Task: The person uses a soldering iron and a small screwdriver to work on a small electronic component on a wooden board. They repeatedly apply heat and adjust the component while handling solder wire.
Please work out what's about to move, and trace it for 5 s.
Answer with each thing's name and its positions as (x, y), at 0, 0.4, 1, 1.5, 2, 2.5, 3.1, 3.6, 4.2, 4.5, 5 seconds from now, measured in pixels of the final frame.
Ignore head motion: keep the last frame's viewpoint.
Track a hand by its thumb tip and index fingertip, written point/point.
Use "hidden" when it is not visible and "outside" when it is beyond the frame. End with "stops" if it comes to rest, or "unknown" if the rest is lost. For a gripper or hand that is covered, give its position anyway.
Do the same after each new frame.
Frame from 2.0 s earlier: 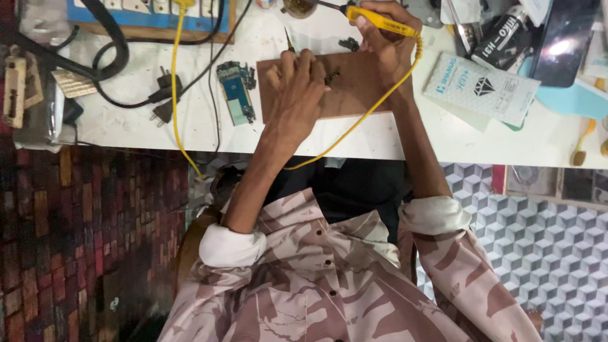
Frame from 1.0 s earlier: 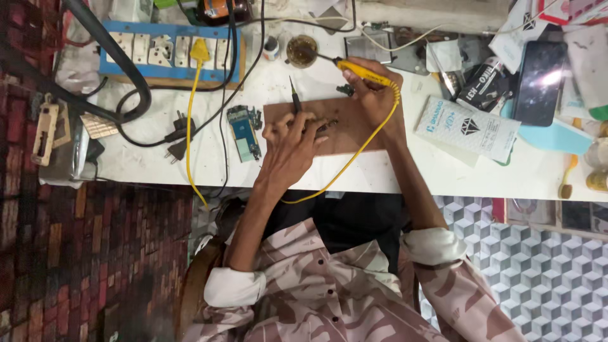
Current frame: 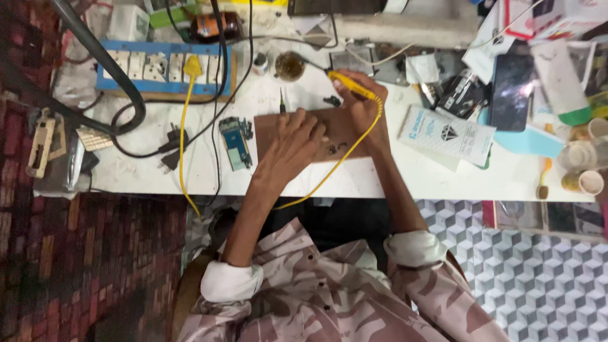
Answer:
yellow soldering iron: (348, 83) (346, 85) (348, 82) (343, 85) (343, 89) (331, 84) (353, 84) (380, 91) (402, 123) stops
small black and green screwdriver: (282, 106) (282, 106) (282, 106) (282, 106) (282, 106) (282, 106) (282, 106) (274, 120) (287, 120) (287, 116) (287, 114)
small electronic component: (335, 148) (335, 148) (324, 154) (323, 147) (322, 146) (316, 145) (313, 134) stops
left hand: (316, 144)/(321, 125) (322, 150)/(350, 142) (319, 157)/(313, 135) (318, 150)/(315, 135) (267, 164)/(292, 132) (313, 157)/(313, 137) (286, 142)/(296, 124) (287, 130)/(295, 124) (288, 110)/(297, 109) stops
right hand: (335, 85)/(337, 74) (336, 86)/(338, 76) (339, 84)/(340, 72) (333, 89)/(336, 76) (332, 92)/(333, 80) (323, 88)/(323, 76) (343, 87)/(343, 74) (384, 92)/(381, 79) (420, 114)/(402, 125) (423, 120)/(409, 126) (422, 114)/(410, 118)

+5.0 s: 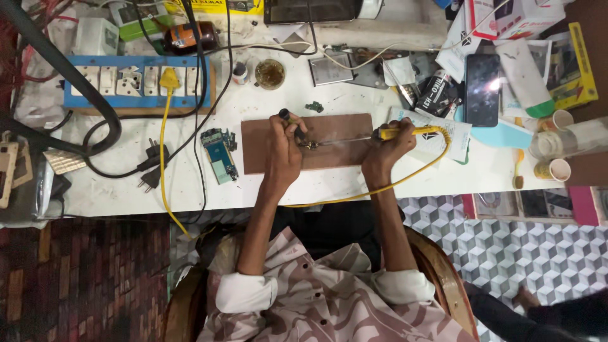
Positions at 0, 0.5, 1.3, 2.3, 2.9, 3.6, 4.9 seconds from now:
small black and green screwdriver: (294, 127) (297, 130) (286, 134) (295, 127) (282, 128) (299, 124) (280, 129)
left hand: (290, 124)/(294, 124) (289, 120)/(293, 117) (260, 122)/(265, 117) (277, 117)/(284, 117) (275, 115)/(284, 113) (280, 117)/(287, 116) (280, 124)/(282, 119)
right hand: (409, 121)/(398, 124) (407, 121)/(393, 127) (407, 122)/(389, 127) (411, 123)/(389, 131) (402, 121)/(380, 130) (406, 114)/(385, 124) (405, 118)/(386, 128)

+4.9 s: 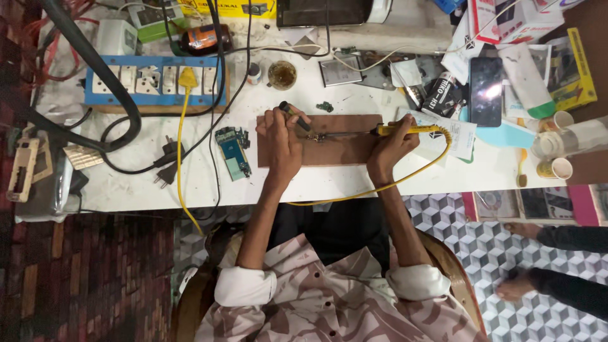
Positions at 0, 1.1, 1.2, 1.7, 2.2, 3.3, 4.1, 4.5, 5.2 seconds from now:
yellow soldering iron: (391, 130) (391, 131) (389, 134) (380, 122) (362, 111) (357, 116) (368, 128) (336, 91) (414, 140)
small black and green screwdriver: (296, 118) (299, 119) (298, 123) (300, 121) (301, 123) (299, 123) (298, 126) (289, 131) (292, 131)
right hand: (410, 117)/(392, 127) (410, 120)/(394, 129) (409, 118)/(392, 128) (395, 102)/(383, 118) (347, 104)/(359, 112) (339, 124)/(353, 117) (357, 129)/(362, 127) (334, 97)/(332, 88) (432, 143)/(416, 134)

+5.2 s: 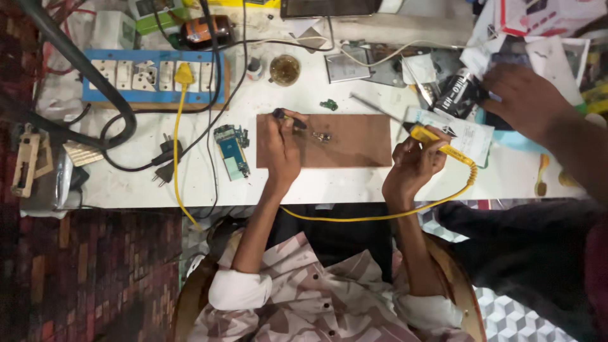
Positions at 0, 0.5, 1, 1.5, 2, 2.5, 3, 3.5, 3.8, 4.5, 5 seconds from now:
yellow soldering iron: (425, 137) (410, 122) (403, 132) (401, 133) (401, 130) (401, 128) (400, 131) (404, 131) stops
right hand: (444, 141)/(428, 130) (429, 118)/(412, 121) (415, 125)/(409, 127) (418, 121)/(407, 127) (416, 122)/(404, 130) (417, 117)/(404, 126) (415, 117)/(402, 125) (420, 120)/(407, 129) (419, 120)/(409, 127) (415, 122)/(404, 127) (422, 120)/(411, 127)

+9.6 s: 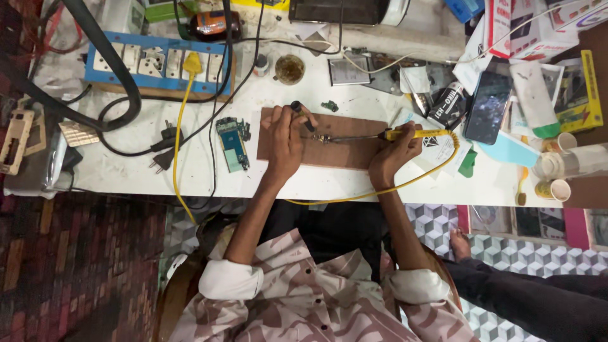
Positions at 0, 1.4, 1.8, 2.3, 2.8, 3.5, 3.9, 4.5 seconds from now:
yellow soldering iron: (398, 135) (399, 135) (399, 136) (402, 134) (393, 124) (382, 120) (386, 126) (364, 92)
small black and green screwdriver: (305, 118) (307, 120) (308, 120) (309, 118) (306, 120) (309, 121) (307, 122) (291, 123)
left hand: (298, 117)/(305, 118) (299, 117)/(309, 117) (300, 120)/(309, 119) (299, 122)/(307, 116) (297, 122)/(306, 115) (299, 122)/(309, 117) (300, 121)/(306, 121) (283, 117)/(289, 113)
right hand: (414, 125)/(402, 133) (414, 126)/(401, 135) (414, 125)/(401, 134) (418, 126)/(408, 129) (408, 112)/(396, 121) (370, 117)/(374, 119) (370, 126)/(379, 125) (360, 89)/(362, 83)

